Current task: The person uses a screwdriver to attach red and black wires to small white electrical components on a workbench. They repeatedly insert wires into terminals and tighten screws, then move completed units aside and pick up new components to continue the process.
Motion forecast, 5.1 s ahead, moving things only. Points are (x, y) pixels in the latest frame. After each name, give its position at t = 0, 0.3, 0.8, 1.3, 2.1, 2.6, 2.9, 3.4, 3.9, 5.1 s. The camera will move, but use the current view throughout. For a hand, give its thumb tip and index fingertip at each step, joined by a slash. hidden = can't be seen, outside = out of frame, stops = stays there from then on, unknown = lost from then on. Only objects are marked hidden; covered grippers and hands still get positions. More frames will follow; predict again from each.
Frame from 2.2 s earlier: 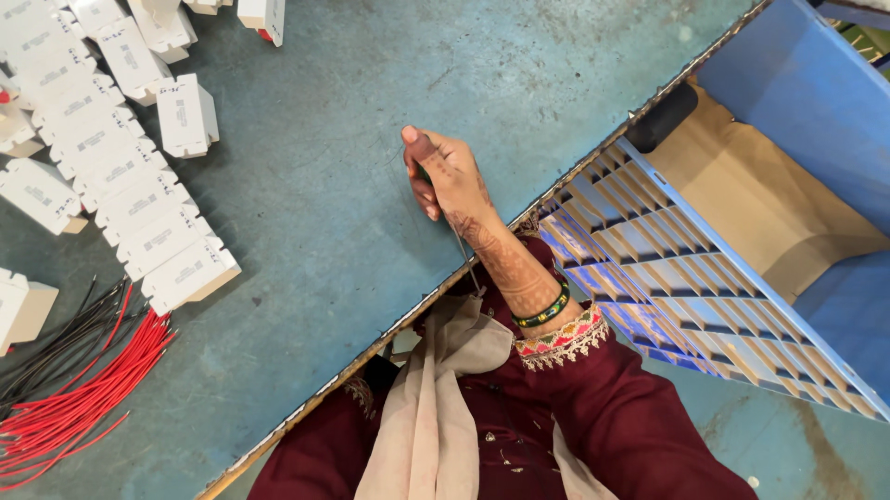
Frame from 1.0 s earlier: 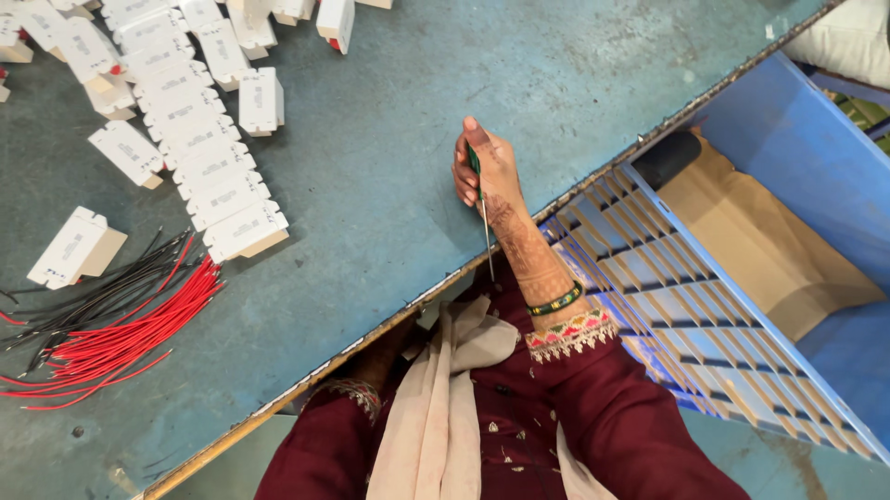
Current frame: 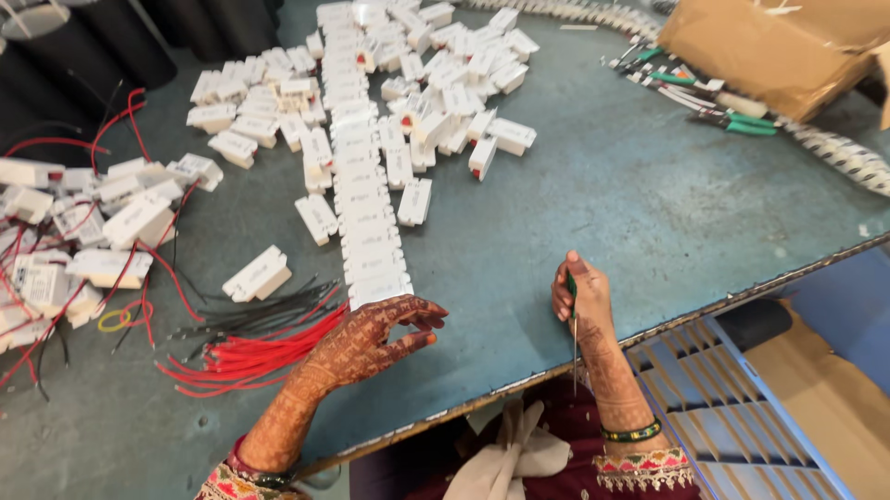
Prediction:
green-handled screwdriver: (573, 317) (574, 319) (570, 307) (573, 313) (538, 272) (522, 285) stops
white electrical component: (380, 290) (380, 290) (380, 290) (380, 290) (406, 346) (407, 346) (405, 346) (462, 337) (424, 349) (438, 353)
white electrical component: (374, 264) (374, 264) (374, 264) (374, 264) (400, 315) (399, 316) (396, 316) (447, 307) (405, 321) (432, 321)
white electrical component: (370, 239) (370, 239) (370, 239) (370, 239) (402, 290) (394, 289) (391, 287) (436, 279) (429, 273) (447, 273)
white electrical component: (366, 215) (366, 215) (366, 215) (366, 215) (401, 265) (392, 265) (387, 264) (424, 256) (406, 255) (433, 252)
white electrical component: (362, 193) (362, 193) (362, 193) (362, 193) (396, 240) (390, 241) (389, 242) (417, 233) (386, 238) (406, 237)
white electrical component: (359, 172) (359, 172) (359, 172) (359, 172) (377, 217) (383, 218) (386, 215) (415, 208) (371, 222) (402, 213)
left hand: (432, 341)/(442, 314) (443, 269)/(442, 239) (413, 184)/(396, 159) (372, 193)/(370, 175) (391, 245)/(385, 222) (386, 218)/(375, 201) (406, 224)/(377, 204) (419, 204)/(405, 187) (356, 195)/(364, 192) (414, 232)/(395, 198)
right hand: (574, 255)/(563, 282) (572, 256)/(560, 281) (550, 253)/(552, 279) (551, 259)/(552, 284) (506, 252)/(524, 263) (429, 369)/(448, 304) (401, 379)/(421, 296) (468, 359)/(463, 280) (444, 345)/(402, 315) (447, 291)/(460, 245)

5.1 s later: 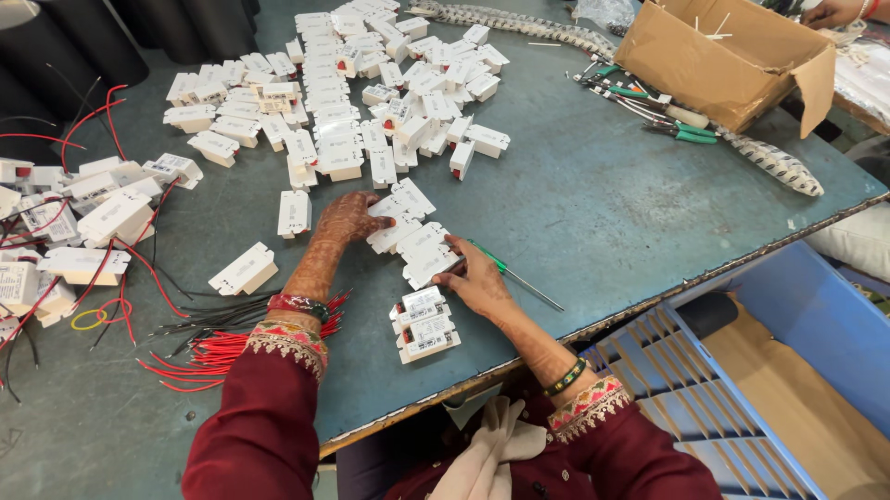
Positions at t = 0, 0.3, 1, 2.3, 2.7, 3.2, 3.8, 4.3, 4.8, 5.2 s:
green-handled screwdriver: (512, 275) (512, 275) (512, 275) (512, 275) (512, 275) (512, 275) (526, 261) (569, 220) (563, 227) (563, 227)
white electrical component: (432, 265) (431, 241) (432, 257) (425, 264) (441, 268) (448, 277) (455, 277) (458, 279) (449, 268) (428, 245)
white electrical component: (421, 243) (411, 224) (397, 264) (392, 265) (413, 259) (444, 255) (449, 253) (461, 255) (464, 251) (449, 241)
white electrical component: (394, 231) (391, 212) (371, 262) (365, 259) (389, 249) (477, 237) (475, 238) (475, 238) (485, 241) (475, 242)
white electrical component: (389, 208) (374, 202) (344, 246) (351, 235) (393, 218) (495, 223) (497, 223) (497, 223) (503, 230) (503, 241)
white electrical component: (413, 199) (413, 199) (413, 199) (413, 199) (418, 197) (435, 187) stops
left hand: (403, 225)/(383, 193) (377, 212)/(371, 178) (338, 237)/(348, 218) (365, 258)/(346, 222) (401, 240)/(391, 199) (477, 224)/(504, 203) (457, 287)/(440, 234) (454, 296)/(460, 248) (433, 277)/(463, 250) (425, 278)/(437, 234)
right hand: (436, 280)/(446, 237) (445, 263)/(428, 230) (449, 280)/(433, 273) (434, 276)/(441, 250) (457, 282)/(454, 253) (453, 294)/(472, 259) (531, 269)/(523, 261) (545, 216)/(540, 209) (501, 226)/(504, 212) (509, 256)/(525, 226)

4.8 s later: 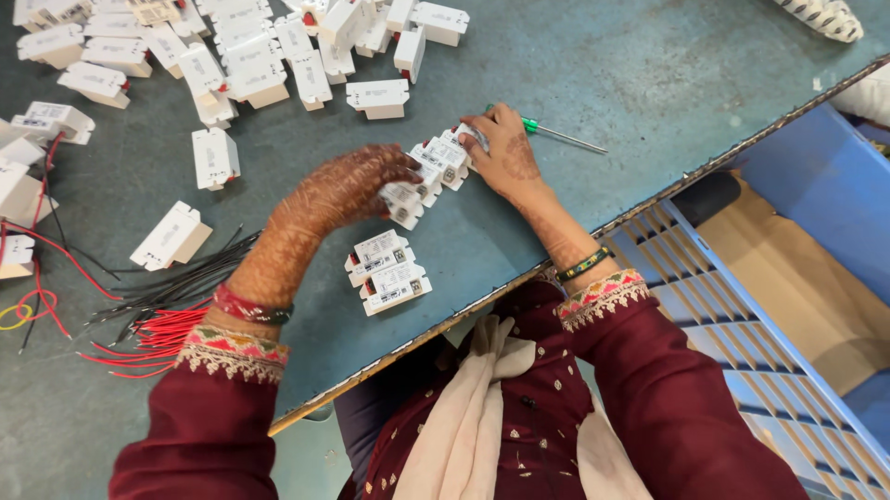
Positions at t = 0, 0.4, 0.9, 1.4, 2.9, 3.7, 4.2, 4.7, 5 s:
white electrical component: (395, 287) (395, 287) (427, 292) (448, 229) stops
white electrical component: (378, 257) (378, 257) (447, 269) (480, 233) stops
white electrical component: (403, 203) (370, 178) stops
white electrical component: (421, 178) (402, 167) stops
small bunch of red wires: hidden hidden hidden hidden (257, 292) (113, 240) (369, 238) (352, 243) (349, 242)
left hand: (386, 217)/(415, 179) (372, 223)/(377, 167) (413, 286)/(462, 244) (402, 215)/(454, 203) (259, 306)/(256, 294) (101, 207)/(107, 199) (411, 240)/(408, 232) (401, 244)/(397, 232) (400, 247)/(398, 235)
right hand: (461, 141)/(463, 122) (470, 180)/(486, 138) (491, 175)/(504, 148) (507, 168)/(515, 152) (502, 168)/(502, 164) (507, 171)/(505, 166) (507, 169)/(506, 165) (486, 120)/(489, 99) (489, 114)/(487, 98)

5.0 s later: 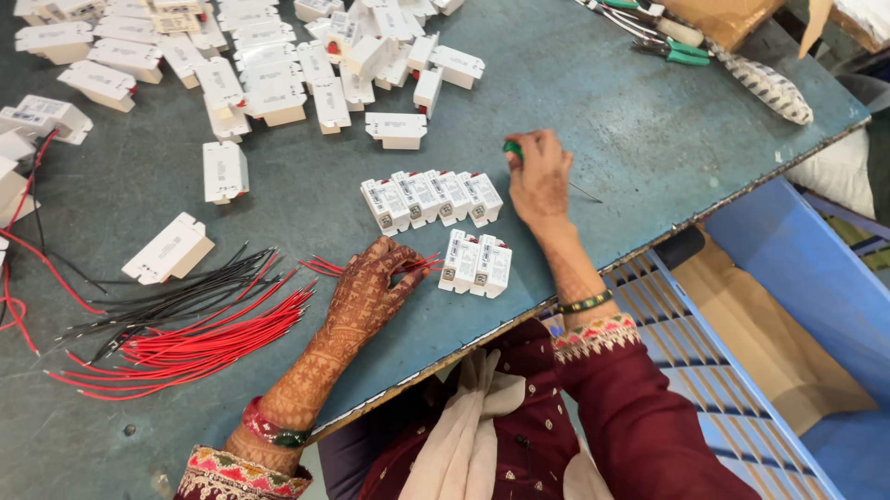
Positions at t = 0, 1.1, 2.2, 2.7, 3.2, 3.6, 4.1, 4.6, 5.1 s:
green-handled screwdriver: (542, 169) (517, 234) (498, 241) (484, 246) (536, 244) (522, 248) (560, 255) (567, 259) (554, 250)
white electrical component: (460, 262) (460, 262) (460, 262) (460, 262) (460, 262) (453, 250) stops
small bunch of red wires: (369, 268) (374, 267) (380, 267) (388, 268) (374, 264) (396, 280) (405, 300) (397, 293) (394, 292)
red wire: hidden hidden hidden (362, 284) (369, 276) (379, 254) (392, 226) stops
left hand: (420, 277)/(417, 265) (424, 275)/(419, 263) (424, 278)/(420, 261) (431, 283)/(423, 259) (419, 264)/(417, 252) (437, 286)/(451, 264) (458, 305)/(460, 291) (452, 296)/(452, 278) (453, 289)/(455, 273)
right hand: (510, 156)/(510, 141) (585, 178)/(528, 226) (541, 196)/(499, 236) (519, 201)/(489, 238) (596, 190)/(550, 241) (585, 208)/(543, 248) (639, 214)/(585, 255) (655, 223)/(595, 262) (633, 209)/(582, 250)

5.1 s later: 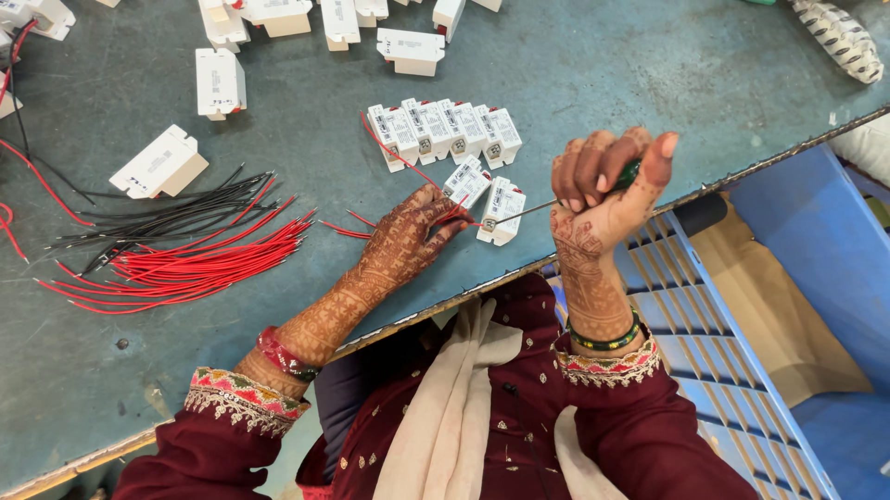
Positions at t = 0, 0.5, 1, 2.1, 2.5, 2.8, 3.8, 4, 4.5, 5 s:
green-handled screwdriver: (573, 196) (562, 197) (554, 198) (536, 316) hidden hidden hidden hidden hidden hidden
small bunch of red wires: (396, 228) (401, 226) (402, 225) (401, 202) (397, 201) (417, 196) (413, 198) (398, 184) (252, 164) (222, 254)
red wire: hidden (409, 229) (409, 230) (432, 218) stops
left hand: (459, 229)/(463, 214) (463, 228)/(459, 211) (462, 233)/(459, 213) (451, 206)/(454, 189) (447, 204)/(461, 188) (462, 198)/(476, 181) (461, 203)/(455, 194) (441, 183)/(435, 176) (316, 175)/(317, 162) (262, 267)/(250, 248)
right hand: (676, 146)/(607, 193) (662, 145)/(596, 192) (647, 153)/(584, 199) (503, 327)/(519, 325) (455, 287)/(450, 268) (463, 264)/(460, 241) (469, 297)/(464, 284) (470, 306)/(470, 297) (464, 307)/(463, 293) (456, 281)/(453, 256)

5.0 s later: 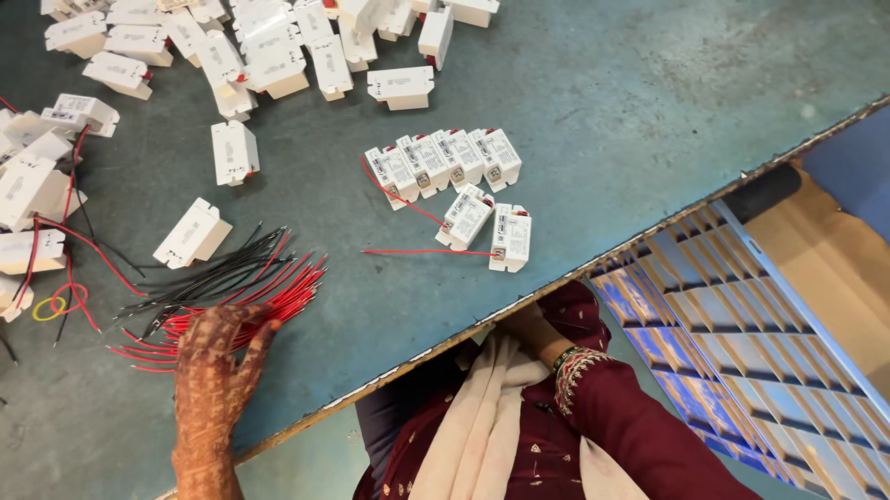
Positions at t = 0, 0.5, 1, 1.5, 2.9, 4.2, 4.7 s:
green-handled screwdriver: hidden hidden hidden hidden hidden (611, 251) (512, 205)
small bunch of black wires: hidden hidden (212, 271) (215, 270) (367, 224) (383, 246) (379, 247)
left hand: (273, 325)/(262, 309) (234, 283)/(223, 267) (234, 275)/(216, 250) (241, 273)/(224, 246) (400, 228)/(396, 213) (425, 248)/(423, 228) (416, 249)/(417, 231)
right hand: (481, 302)/(476, 277) (486, 294)/(481, 269) (485, 308)/(480, 284) (485, 313)/(479, 289) (466, 300)/(463, 278) (638, 210)/(594, 259) (601, 127)/(555, 207)

